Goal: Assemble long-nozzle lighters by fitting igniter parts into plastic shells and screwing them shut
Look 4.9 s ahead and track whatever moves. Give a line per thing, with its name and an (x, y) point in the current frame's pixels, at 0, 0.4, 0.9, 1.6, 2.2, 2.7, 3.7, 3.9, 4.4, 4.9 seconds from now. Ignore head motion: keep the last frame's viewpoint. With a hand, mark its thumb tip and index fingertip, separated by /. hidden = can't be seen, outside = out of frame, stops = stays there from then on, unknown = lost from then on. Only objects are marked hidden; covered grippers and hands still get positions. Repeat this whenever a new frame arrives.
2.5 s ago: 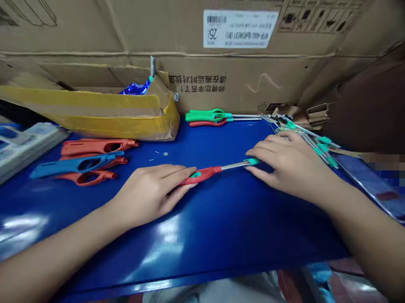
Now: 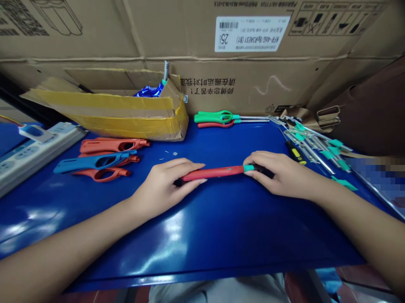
red long-nozzle lighter: (218, 173) (219, 179) (219, 173) (223, 173) (227, 179) (223, 175) (229, 186) (226, 189) (223, 191) (223, 191)
black and yellow screwdriver: (294, 152) (294, 152) (294, 152) (294, 152) (294, 152) (277, 156) (239, 165) (220, 166) (195, 165) (190, 163)
left hand: (203, 183)/(207, 168) (204, 189)/(208, 181) (198, 161)/(210, 165) (197, 163)/(203, 183) (206, 193)/(212, 175) (202, 182)/(205, 170) (205, 191)/(211, 180) (207, 199)/(212, 186) (209, 207)/(210, 194) (210, 208)/(211, 192)
right hand: (247, 172)/(243, 170) (248, 178)/(245, 178) (241, 179)/(230, 165) (247, 171)/(235, 167) (244, 168)/(245, 172) (273, 149)/(281, 140) (239, 166)/(237, 169) (226, 168)/(226, 171) (202, 165)/(204, 168) (197, 165)/(198, 166)

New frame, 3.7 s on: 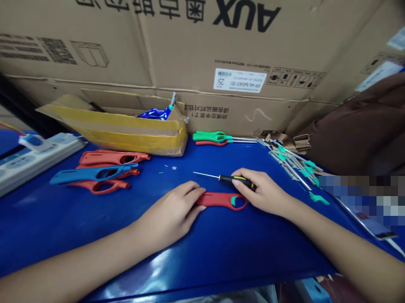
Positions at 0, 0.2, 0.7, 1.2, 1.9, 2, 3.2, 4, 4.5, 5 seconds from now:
black and yellow screwdriver: (233, 180) (217, 180) (195, 179) (191, 177) (234, 159) (234, 160) (234, 168) (245, 173) (241, 172) (240, 171)
small silver screw: hidden hidden hidden (155, 174) (197, 157) (197, 159) (193, 174) (204, 195) stops
left hand: (202, 204)/(208, 194) (204, 212)/(208, 200) (206, 220)/(207, 207) (207, 221)/(207, 206) (202, 186)/(207, 186) (200, 182)/(206, 182) (198, 177)/(196, 179) (206, 196)/(203, 198) stops
right hand: (233, 181)/(231, 184) (222, 183)/(221, 185) (200, 180)/(201, 183) (196, 179)/(196, 181) (242, 154)/(250, 166) (242, 155)/(249, 166) (239, 159)/(244, 169) (255, 156)/(251, 163) (250, 155)/(247, 164) (250, 156)/(247, 164)

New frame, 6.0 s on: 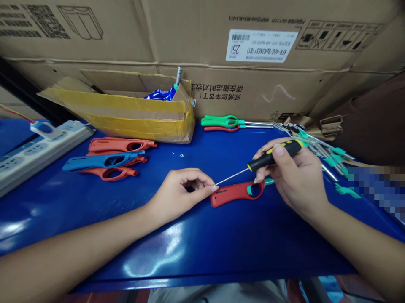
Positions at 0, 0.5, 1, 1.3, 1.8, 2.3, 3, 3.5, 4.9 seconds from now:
red long-nozzle lighter: (240, 192) (240, 192) (239, 192) (242, 195) (246, 198) (244, 199) (249, 201) stops
black and yellow screwdriver: (263, 162) (264, 163) (273, 166) (275, 171) (273, 175) (268, 176) (250, 175) (272, 185) (283, 196)
small silver screw: (215, 185) (217, 188) (223, 194) (227, 204) (230, 209) (228, 207) hidden hidden hidden
left hand: (218, 188)/(215, 190) (217, 190)/(218, 191) (218, 213)/(225, 186) (225, 214)/(232, 195) (232, 219)/(236, 201) (232, 219)/(236, 200) (232, 217)/(241, 209) (235, 217)/(244, 201) (237, 218)/(244, 204)
right hand: (271, 146)/(264, 151) (267, 159)/(265, 151) (275, 157)/(271, 144) (273, 171)/(272, 148) (257, 183)/(260, 151) (253, 189)/(257, 153) (237, 194)/(226, 159) (260, 194)/(257, 153) (252, 200)/(262, 177)

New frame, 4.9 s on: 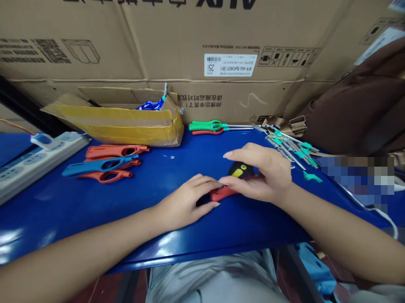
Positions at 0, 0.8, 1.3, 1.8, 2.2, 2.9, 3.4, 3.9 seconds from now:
black and yellow screwdriver: (237, 173) (233, 164) (226, 159) (223, 161) (220, 163) (228, 167) (228, 173) (221, 177)
right hand: (219, 179)/(221, 160) (217, 174)/(219, 150) (229, 159)/(214, 138) (223, 168)/(211, 136) (223, 172)/(210, 140) (218, 181)/(220, 154) (221, 183)/(215, 160) (221, 188)/(206, 166)

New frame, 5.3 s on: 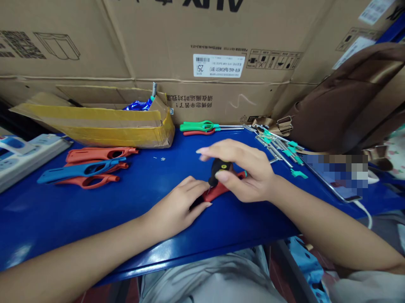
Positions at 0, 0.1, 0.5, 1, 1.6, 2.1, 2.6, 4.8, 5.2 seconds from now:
red long-nozzle lighter: (219, 189) (219, 189) (223, 186) (222, 187) (217, 192) (219, 192) (222, 193) hidden (201, 137)
black and yellow screwdriver: (218, 172) (216, 167) (218, 168) (215, 167) (217, 170) (215, 169) (211, 170) hidden (258, 152)
right hand: (216, 179)/(200, 158) (221, 169)/(196, 152) (227, 165)/(202, 157) (216, 169)/(200, 155) (206, 183)/(204, 165) (209, 180)/(203, 163) (208, 180)/(197, 162) (259, 151)/(252, 143) (272, 148)/(270, 144)

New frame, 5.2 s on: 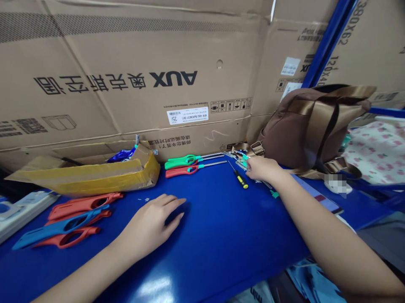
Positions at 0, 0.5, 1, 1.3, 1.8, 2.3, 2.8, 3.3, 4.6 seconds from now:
blue lighter shell half: (60, 227) (60, 227) (87, 218) (87, 219) (177, 233) (177, 219) (177, 216) (188, 199) (186, 209)
blue lighter shell half: (60, 231) (60, 231) (87, 221) (87, 223) (178, 237) (178, 222) (178, 220) (186, 217) (187, 222)
left hand: (181, 213)/(187, 203) (142, 217)/(150, 216) (82, 232)/(94, 211) (72, 229)/(89, 218) (183, 244)/(189, 222) (179, 231)/(182, 207) (179, 224)/(183, 207) (178, 225)/(176, 192) (174, 218)/(179, 217)
right hand: (249, 173)/(248, 169) (247, 174)/(249, 172) (243, 173)/(248, 173) (242, 173)/(248, 173) (199, 210)/(198, 204) (202, 211)/(200, 209) (200, 221)/(202, 215) (207, 188)/(210, 191) (204, 215)/(204, 212)

